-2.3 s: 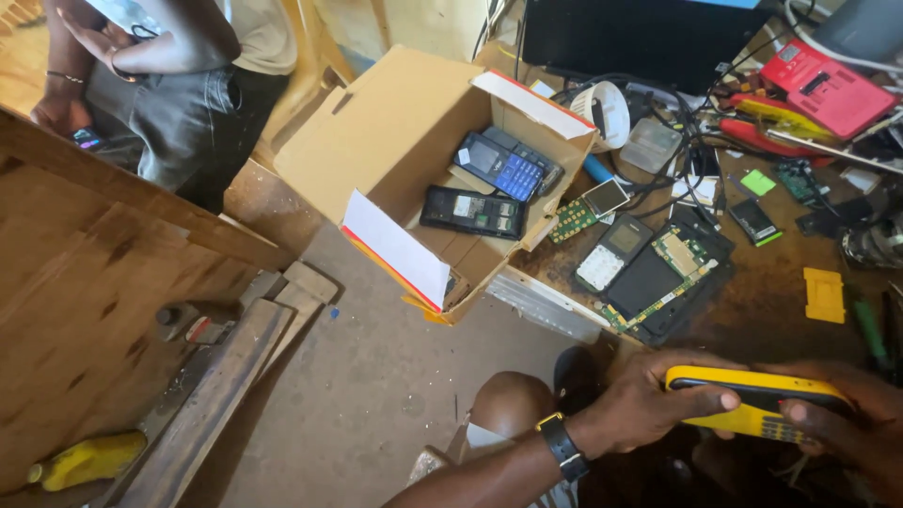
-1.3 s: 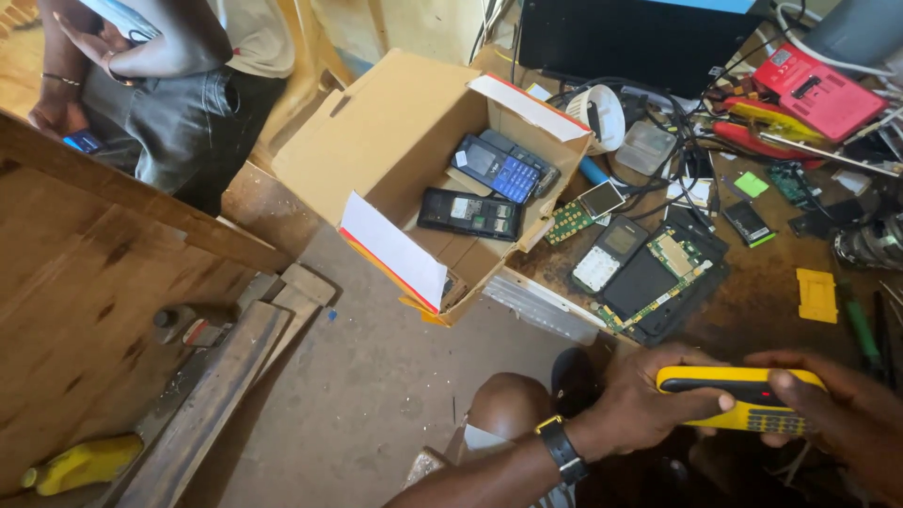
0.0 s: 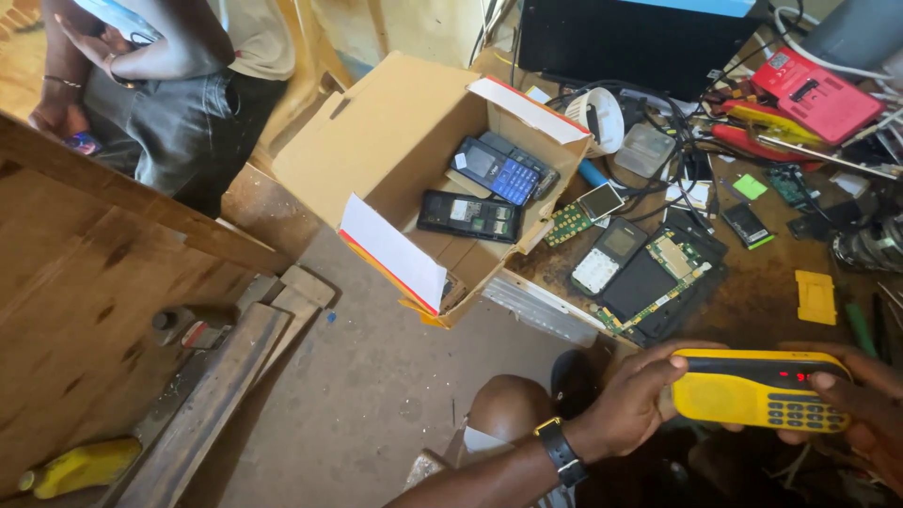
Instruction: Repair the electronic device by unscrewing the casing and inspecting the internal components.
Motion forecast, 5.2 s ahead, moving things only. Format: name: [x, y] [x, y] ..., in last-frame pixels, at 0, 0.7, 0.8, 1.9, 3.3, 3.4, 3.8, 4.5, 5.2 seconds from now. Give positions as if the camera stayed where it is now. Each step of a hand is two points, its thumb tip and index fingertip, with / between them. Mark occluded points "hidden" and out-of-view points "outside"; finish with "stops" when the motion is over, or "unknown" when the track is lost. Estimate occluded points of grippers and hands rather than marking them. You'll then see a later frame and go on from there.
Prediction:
yellow portable radio: [761, 389] [749, 379] [746, 379] [763, 378] [730, 397] [731, 388] [721, 377] [732, 384] [721, 386]
yellow battery cover: [815, 296] [815, 296] [815, 296] [815, 296] [835, 298] [859, 306] [756, 374] [746, 378] [729, 381]
left hand: [685, 360]/[727, 352] [679, 347]/[710, 344] [687, 354]/[714, 347] [735, 407]/[723, 336] [704, 402]/[709, 350] [705, 395]/[708, 343] [693, 374]/[706, 339] [700, 389]/[711, 340] [708, 381]/[715, 343]
right hand: [814, 373]/[783, 350] [830, 368]/[774, 338] [817, 372]/[773, 338] [821, 422]/[817, 350] [858, 322]/[859, 308] [879, 333]/[874, 325] [768, 395]/[778, 358] [750, 390]/[776, 356] [755, 389]/[780, 359]

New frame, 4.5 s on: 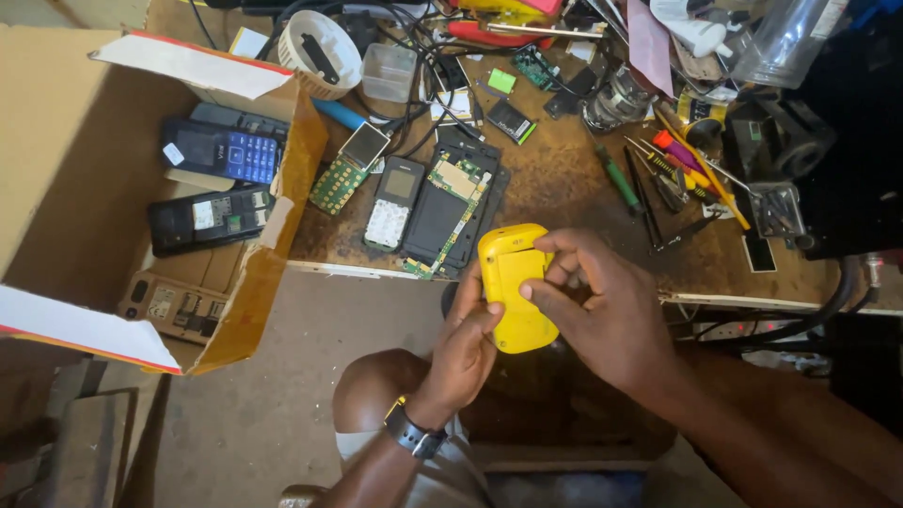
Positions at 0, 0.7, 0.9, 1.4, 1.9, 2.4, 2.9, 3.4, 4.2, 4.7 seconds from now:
yellow portable radio: [519, 288] [512, 294] [514, 302] [521, 310] [511, 302] [520, 286] [517, 273] [531, 274] [519, 258] [520, 277]
yellow battery cover: [522, 281] [516, 287] [517, 293] [526, 300] [504, 293] hidden hidden hidden hidden hidden
left hand: [498, 305]/[500, 250] [496, 298]/[502, 253] [497, 301]/[507, 255] [506, 327]/[507, 267] [473, 312]/[505, 264] [455, 282]/[528, 281] [475, 292]/[492, 266] [500, 304]/[499, 258] [483, 282]/[495, 238] [495, 303]/[510, 269]
right hand: [530, 290]/[539, 249] [536, 286]/[547, 248] [547, 268]/[545, 239] [526, 288]/[524, 246] [567, 247]/[544, 221] [556, 268]/[544, 237] [569, 244]/[541, 228] [578, 265]/[558, 239] [575, 252]/[555, 228] [554, 274]/[543, 245]

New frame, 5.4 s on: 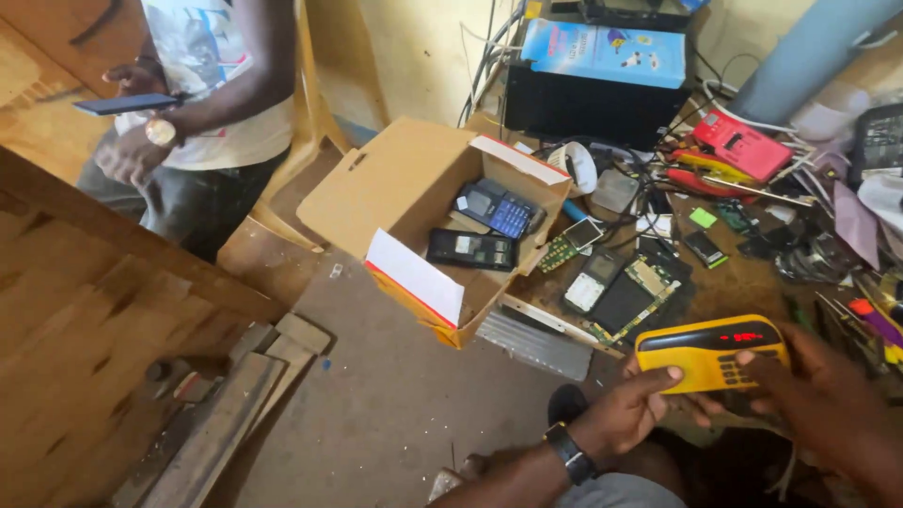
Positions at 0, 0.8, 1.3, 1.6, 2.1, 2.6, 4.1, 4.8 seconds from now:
yellow portable radio: [711, 354] [720, 371] [701, 365] [698, 363] [707, 366] [709, 371] [710, 370] [689, 346]
left hand: [682, 372]/[704, 350] [697, 386]/[718, 365] [674, 364]/[696, 352] [670, 366]/[691, 348] [680, 372]/[698, 370] [682, 376]/[701, 364] [684, 374]/[698, 361] [671, 363]/[678, 362]
right hand: [744, 358]/[738, 331] [759, 375]/[751, 346] [736, 370]/[729, 345] [729, 366]/[726, 337] [736, 361]/[737, 344] [737, 367]/[735, 351] [738, 372]/[736, 351] [744, 337]/[722, 323]

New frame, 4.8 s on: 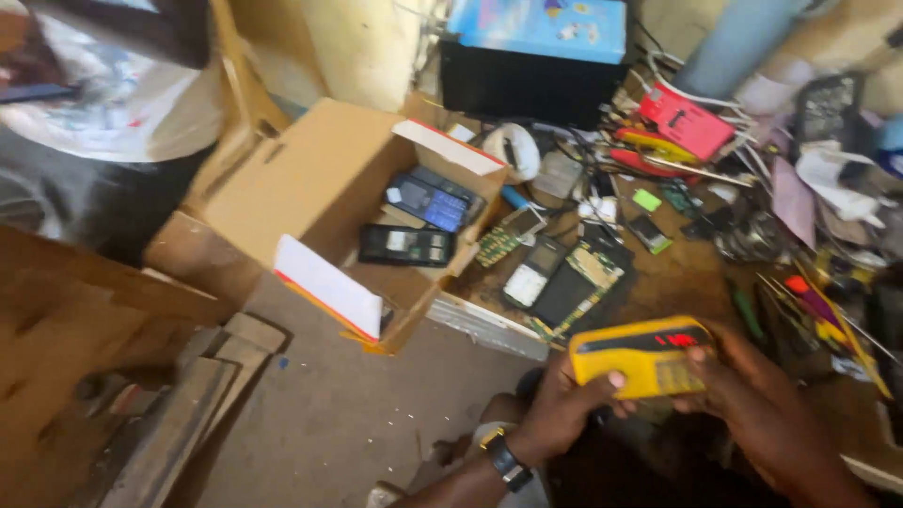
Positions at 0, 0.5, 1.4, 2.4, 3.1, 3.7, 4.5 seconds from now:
yellow portable radio: [642, 358] [634, 335] [640, 336] [637, 336] [640, 339] [644, 351] [642, 352]
left hand: [623, 379]/[631, 373] [609, 347]/[624, 330] [620, 350]/[633, 332] [627, 362]/[634, 333] [622, 364]/[631, 351] stops
right hand: [695, 350]/[674, 332] [689, 366]/[667, 303] [701, 358]/[670, 309] [694, 355]/[668, 314] [692, 350]/[673, 316] [694, 360]/[674, 336] [691, 361]/[676, 346]

